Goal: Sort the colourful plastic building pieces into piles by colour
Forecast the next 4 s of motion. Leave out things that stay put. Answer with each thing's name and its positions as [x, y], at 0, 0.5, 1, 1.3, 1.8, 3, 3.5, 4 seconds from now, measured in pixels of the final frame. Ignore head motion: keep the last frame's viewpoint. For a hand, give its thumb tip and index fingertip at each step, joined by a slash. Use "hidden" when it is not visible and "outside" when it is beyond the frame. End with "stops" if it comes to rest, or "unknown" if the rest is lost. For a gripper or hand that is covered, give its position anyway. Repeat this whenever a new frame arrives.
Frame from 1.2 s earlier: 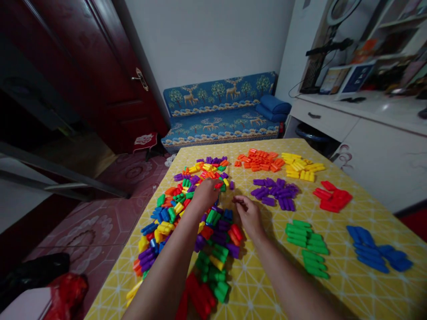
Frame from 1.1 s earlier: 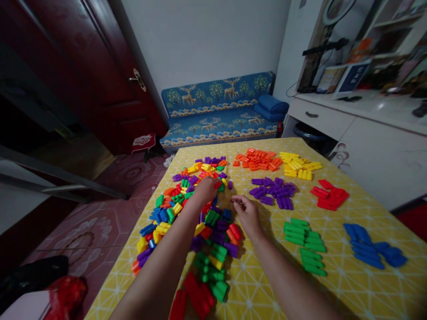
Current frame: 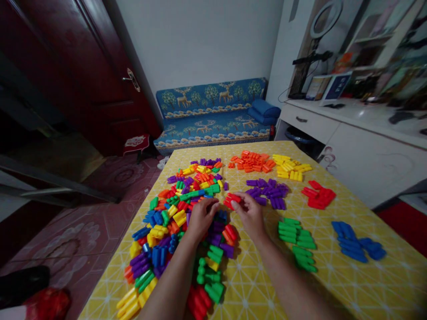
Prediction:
red building block: [232, 201] [302, 191] [301, 195] [301, 195] hidden hidden hidden hidden
red building block: [231, 232] [231, 232] [230, 228] [230, 225] hidden [313, 193] stops
left hand: [218, 203]/[220, 202] [218, 206]/[221, 204] [217, 206]/[221, 204] [219, 207]/[222, 205] [223, 211]/[224, 208] [211, 201]/[215, 198] [216, 182]/[216, 175] [223, 168]/[220, 159]
right hand: [233, 199]/[233, 194] [303, 190]/[307, 188] [225, 234]/[224, 221] [226, 227]/[227, 220] unknown

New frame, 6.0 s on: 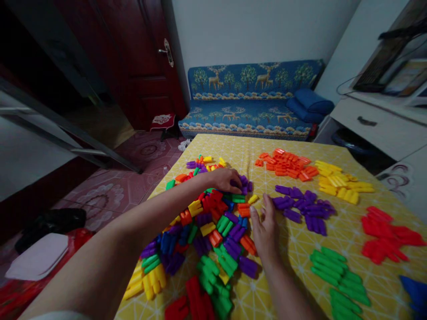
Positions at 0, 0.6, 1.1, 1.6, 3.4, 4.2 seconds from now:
bunch of purple blocks: hidden [245, 186] [244, 188] [232, 199] hidden hidden
right hand: [253, 207]/[263, 194] [254, 210]/[246, 206] [264, 209]/[256, 203] [249, 215]/[247, 199] [249, 216]/[246, 211] [258, 214]/[251, 205]

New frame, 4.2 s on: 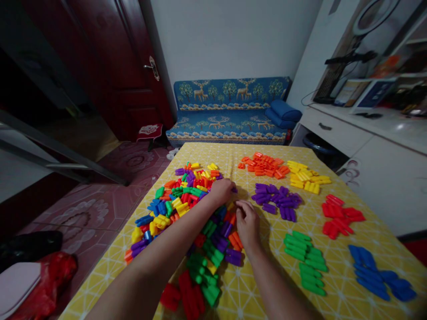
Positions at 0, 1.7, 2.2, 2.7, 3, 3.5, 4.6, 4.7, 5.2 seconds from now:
orange building block: [230, 220] [230, 220] [230, 220] [234, 215] [231, 214] [229, 216] [275, 165] [275, 167] hidden
left hand: [234, 191]/[236, 190] [226, 220]/[227, 210] [223, 217]/[226, 210] [221, 213]/[226, 206] [228, 218]/[227, 206] [227, 217]/[227, 214] [223, 215]/[226, 212] stops
right hand: [241, 209]/[235, 202] [319, 176]/[317, 179] [269, 199]/[265, 192] [239, 218]/[237, 216] [238, 217]/[237, 209] [230, 220]/[227, 206] [274, 157]/[275, 159] [273, 158]/[275, 160] [246, 213]/[245, 203]

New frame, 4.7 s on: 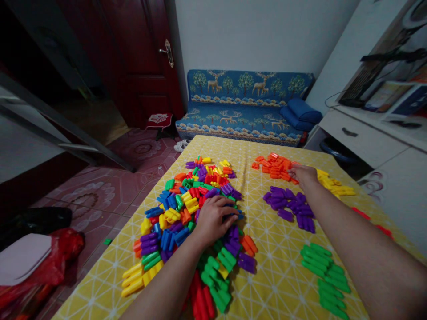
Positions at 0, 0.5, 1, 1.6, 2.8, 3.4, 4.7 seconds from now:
orange building block: [249, 245] [249, 245] [242, 232] hidden hidden [237, 215] [237, 215]
purple building block: [247, 263] [247, 263] [245, 246] [236, 205] hidden [250, 229] [250, 229]
blue building block: hidden hidden hidden hidden [243, 201] [376, 276] [386, 284]
left hand: [237, 217]/[240, 214] [235, 215]/[239, 214] [225, 204]/[234, 202] [227, 205]/[234, 202] [231, 203]/[236, 198] [234, 204]/[237, 203] [234, 205]/[238, 204]
right hand: [292, 161]/[293, 163] [262, 217]/[260, 207] [241, 244]/[241, 215] [236, 205]/[234, 190] [245, 202]/[242, 194] [378, 274]/[372, 264] [270, 243]/[255, 227]

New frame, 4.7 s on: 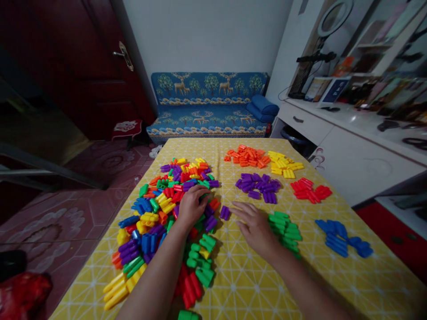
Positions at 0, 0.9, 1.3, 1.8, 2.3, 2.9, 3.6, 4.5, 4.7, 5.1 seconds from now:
orange building block: [214, 204] [214, 204] [222, 202] [227, 208] [236, 164] hidden hidden hidden hidden hidden
narrow purple piece: [214, 184] [214, 184] [214, 184] [214, 184] [214, 184] [214, 184] [235, 201] hidden hidden hidden
left hand: [209, 196]/[213, 194] [203, 197]/[212, 193] [205, 195]/[213, 193] [204, 196]/[213, 193] [204, 196]/[212, 193] [204, 197]/[212, 193] [204, 196]/[212, 193] [203, 186]/[211, 179] [207, 196]/[215, 186] [211, 206]/[216, 194]
right hand: [242, 220]/[228, 209] [223, 219]/[212, 200] [221, 204]/[221, 196] [226, 209]/[224, 201] [234, 170]/[235, 163] [220, 183]/[215, 173] [236, 203]/[236, 199] [223, 210]/[220, 202] [222, 210]/[219, 204] [222, 210]/[217, 205]

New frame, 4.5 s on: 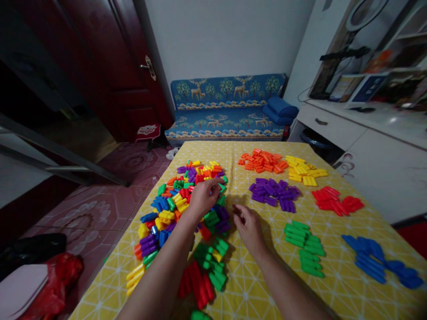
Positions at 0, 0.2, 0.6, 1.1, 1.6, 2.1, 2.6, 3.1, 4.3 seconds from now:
green building block: hidden hidden hidden hidden [227, 208] [226, 214] [228, 214] [256, 219] [266, 215]
left hand: [217, 189]/[225, 183] [220, 199]/[228, 190] [224, 209]/[230, 198] [225, 213]/[230, 204] [216, 202]/[220, 203] [224, 223]/[229, 205] [227, 214]/[230, 207] [220, 207]/[222, 203] [225, 223]/[222, 218]
right hand: [236, 214]/[233, 206] [235, 214]/[232, 208] [235, 214]/[231, 209] [235, 213]/[231, 210] [234, 213]/[235, 199] [234, 215]/[231, 211] [233, 213]/[231, 212] [259, 210]/[254, 206] [269, 210]/[265, 207]

